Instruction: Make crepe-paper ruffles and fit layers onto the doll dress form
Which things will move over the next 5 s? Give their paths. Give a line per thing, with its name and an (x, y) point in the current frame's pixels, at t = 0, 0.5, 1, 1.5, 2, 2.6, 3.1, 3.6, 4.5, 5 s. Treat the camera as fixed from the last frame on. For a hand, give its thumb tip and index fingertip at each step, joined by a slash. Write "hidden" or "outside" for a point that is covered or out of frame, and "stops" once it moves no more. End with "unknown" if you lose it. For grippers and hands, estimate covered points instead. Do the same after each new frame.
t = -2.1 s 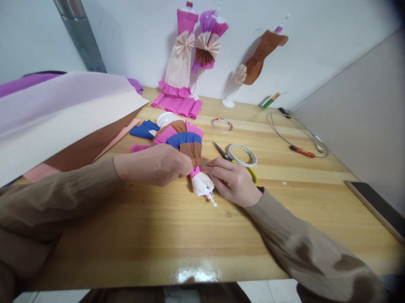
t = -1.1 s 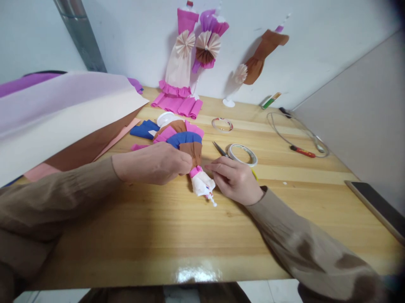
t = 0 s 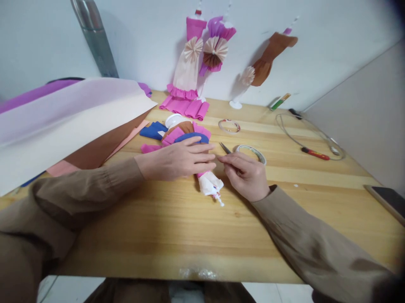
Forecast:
doll dress form with white bodice and tiered brown, blue and pink skirt: (195, 150) (192, 149) (154, 56) (184, 108) (192, 114) (196, 119) (193, 118) (194, 118) (191, 121) (190, 121)
left hand: (199, 167)/(211, 168) (198, 164)/(212, 162) (146, 45)/(158, 21) (177, 97)/(190, 90) unknown
right hand: (228, 165)/(215, 162) (229, 161)/(219, 158) (227, 160)/(217, 156) (228, 104)/(220, 99) (201, 98)/(199, 95) (201, 100)/(199, 97) (195, 105)/(194, 98) (197, 104)/(193, 96) (193, 107)/(190, 100) (194, 106)/(191, 100)

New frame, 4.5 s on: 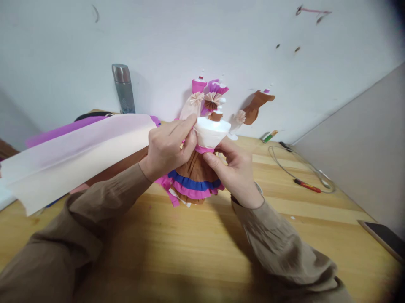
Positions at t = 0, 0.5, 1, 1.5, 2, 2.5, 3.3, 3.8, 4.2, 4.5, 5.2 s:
doll dress form with white bodice and tiered brown, blue and pink skirt: (201, 162) (200, 162) (201, 161) (204, 160) (204, 158) (206, 161) (207, 162) stops
left hand: (191, 130)/(199, 118) (190, 132)/(199, 116) (190, 132)/(198, 128) (210, 135)/(204, 120) (214, 144)/(213, 140) (209, 144)/(205, 143) (212, 146)/(208, 144) (213, 146)/(211, 143) (214, 146)/(211, 145) (215, 147)/(211, 146) (223, 162)/(221, 142)
right hand: (202, 153)/(200, 146) (203, 151)/(201, 146) (205, 150)/(202, 143) (205, 148)/(204, 145) (208, 152)/(206, 145) (232, 140)/(233, 145) (235, 141)/(235, 142) (240, 140)/(238, 145) (241, 139)/(235, 144) (247, 138)/(238, 148) (241, 142)/(237, 150)

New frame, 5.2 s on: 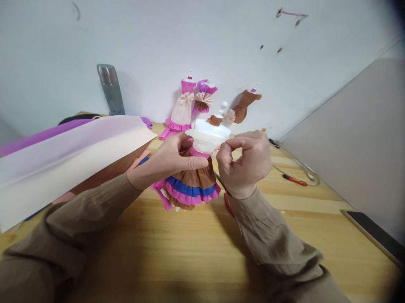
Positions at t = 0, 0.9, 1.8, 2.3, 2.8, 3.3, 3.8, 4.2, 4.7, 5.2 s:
doll dress form with white bodice and tiered brown, blue and pink skirt: (196, 166) (197, 167) (197, 167) (197, 167) (199, 171) (203, 172) stops
left hand: (211, 163)/(210, 143) (211, 165)/(206, 157) (212, 163)/(205, 158) (213, 164)/(206, 159) (215, 168)/(212, 170) (216, 169)/(212, 146) (213, 167)/(226, 156) (214, 148)/(200, 169) (218, 160)/(203, 179) (202, 150)/(204, 152)
right hand: (228, 142)/(224, 151) (225, 143)/(225, 144) (227, 143)/(221, 145) (226, 144)/(224, 143) (214, 151)/(220, 143) (214, 154)/(225, 131) (211, 154)/(230, 117) stops

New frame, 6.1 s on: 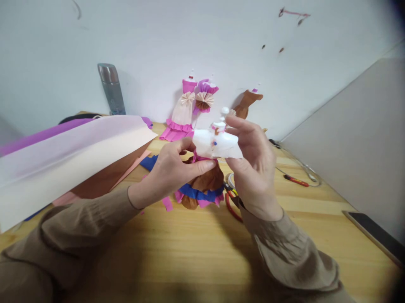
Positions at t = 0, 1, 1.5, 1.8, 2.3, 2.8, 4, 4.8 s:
doll dress form with white bodice and tiered brown, blue and pink skirt: (205, 171) (201, 172) (200, 174) (197, 173) (196, 173) stops
left hand: (216, 162)/(207, 150) (220, 164)/(207, 156) (224, 164)/(229, 150) (220, 160)/(220, 141) (219, 162)/(217, 140) (218, 162)/(214, 144) (218, 161)/(210, 148) (217, 161)/(207, 144)
right hand: (223, 155)/(227, 121) (244, 140)/(235, 134) (238, 142)/(235, 124) (227, 153)/(240, 137) (223, 156)/(226, 154) (221, 157)/(221, 161) (222, 150)/(223, 153) (213, 160)/(225, 145)

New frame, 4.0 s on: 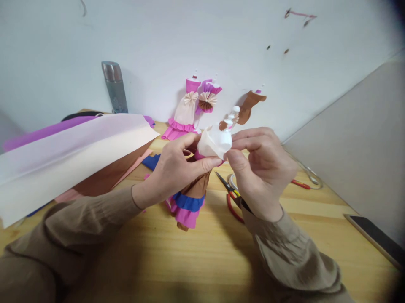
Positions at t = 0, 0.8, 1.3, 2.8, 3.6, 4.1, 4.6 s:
left hand: (222, 161)/(214, 148) (221, 161)/(211, 144) (216, 165)/(214, 143) (220, 155)/(217, 140) (224, 158)/(217, 142) stops
right hand: (227, 150)/(228, 153) (218, 160)/(231, 144) (219, 155)/(231, 144) (228, 150)/(229, 154) (228, 150)/(230, 155) (226, 152)/(228, 159) (226, 152)/(232, 155)

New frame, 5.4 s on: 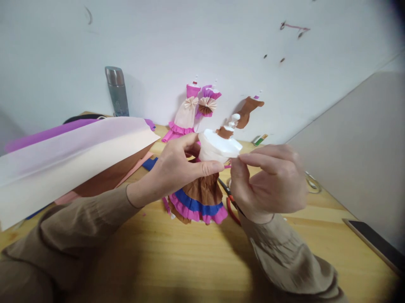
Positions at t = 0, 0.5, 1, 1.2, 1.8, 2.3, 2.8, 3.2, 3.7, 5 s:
doll dress form with white bodice and tiered brown, blue and pink skirt: (204, 177) (206, 180) (209, 179) stops
left hand: (229, 169)/(216, 151) (228, 177)/(217, 155) (228, 177)/(222, 149) (228, 179)/(222, 152) (225, 177)/(221, 151) (230, 179)/(223, 156) (230, 178)/(223, 157) (228, 175)/(222, 154) (228, 175)/(222, 156) (223, 174)/(220, 154)
right hand: (233, 156)/(235, 161) (240, 152)/(241, 157) (240, 150)/(242, 153) (246, 149)/(244, 151) (243, 151)/(247, 152) (245, 150)/(243, 155) (246, 151)/(246, 153) (240, 152)/(242, 158) (237, 154)/(246, 152) (238, 151)/(236, 156)

